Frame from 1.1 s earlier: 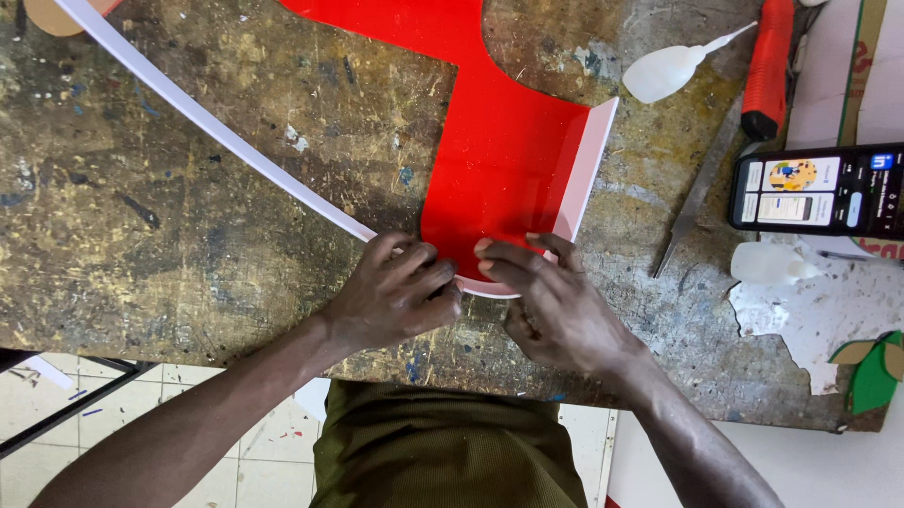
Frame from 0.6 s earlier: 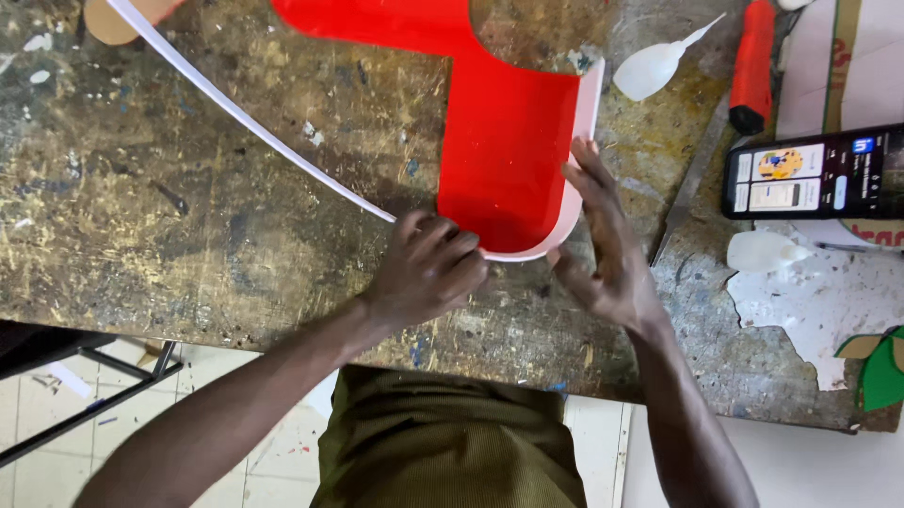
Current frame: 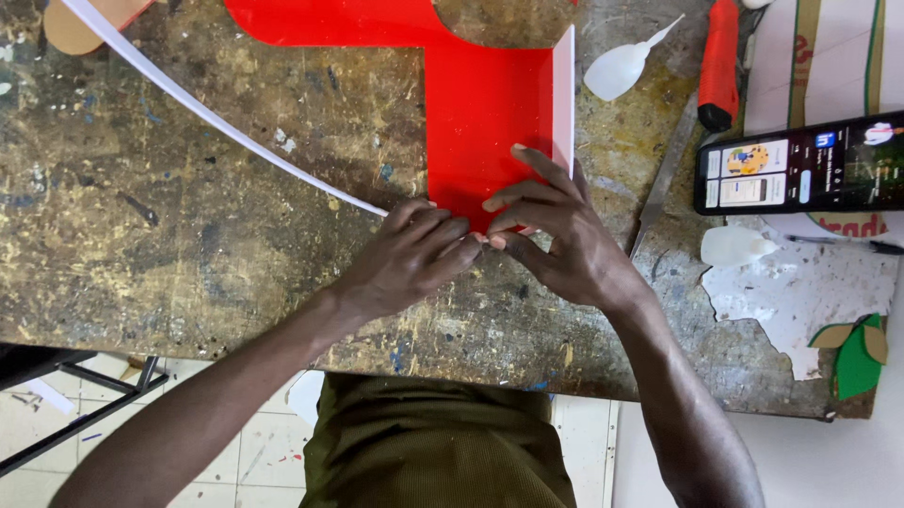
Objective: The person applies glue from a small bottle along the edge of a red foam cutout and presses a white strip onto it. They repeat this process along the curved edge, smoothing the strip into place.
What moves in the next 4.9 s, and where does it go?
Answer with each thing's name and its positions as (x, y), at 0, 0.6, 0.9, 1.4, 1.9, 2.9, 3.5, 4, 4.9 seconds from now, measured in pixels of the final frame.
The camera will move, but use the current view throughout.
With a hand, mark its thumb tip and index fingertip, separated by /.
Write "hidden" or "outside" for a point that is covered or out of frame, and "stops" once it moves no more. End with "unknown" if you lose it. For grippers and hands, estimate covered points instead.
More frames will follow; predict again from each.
red foam cutout: (466, 85) (466, 80) (463, 78) (466, 83) (415, 128) (409, 131) stops
long white strip: (346, 198) (335, 129) (349, 119) (350, 128) (335, 187) (334, 176) (363, 162) (377, 162) (380, 162)
left hand: (464, 245)/(478, 244) (389, 190)/(414, 190) (409, 186)/(434, 189) (431, 224)/(439, 202) (445, 267)/(448, 265) (344, 189)/(375, 180) (410, 247)/(411, 222) (422, 254)/(421, 250) (409, 259)/(417, 255)
right hand: (490, 241)/(489, 235) (495, 233)/(483, 238) (497, 230)/(485, 235) (502, 236)/(491, 241) (518, 258)/(499, 259) (517, 266)/(474, 273) (501, 267)/(475, 260) (499, 268)/(475, 271) (495, 266)/(470, 268)

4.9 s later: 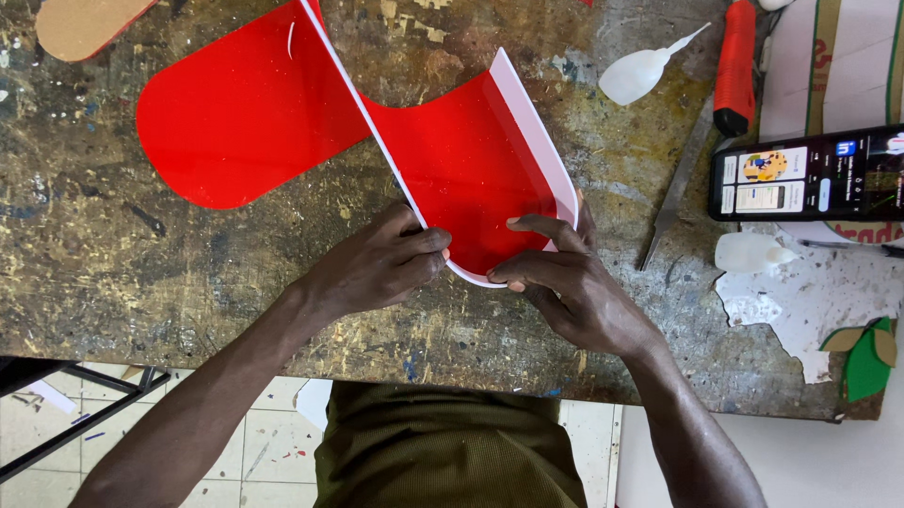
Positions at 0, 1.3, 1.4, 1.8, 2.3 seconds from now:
long white strip: (397, 172) (402, 182) (404, 185) (408, 188) (406, 179)
small white glue bottle with long nozzle: (636, 75) (618, 90) (619, 97) (571, 160) (555, 204)
left hand: (424, 268)/(434, 266) (440, 274)/(449, 260) (445, 261)/(431, 276) (454, 263)/(437, 279) (454, 261)/(442, 266)
right hand: (515, 279)/(490, 281) (598, 104)/(641, 62) (607, 108)/(626, 72) (554, 186)/(582, 134) (542, 214)/(540, 186)

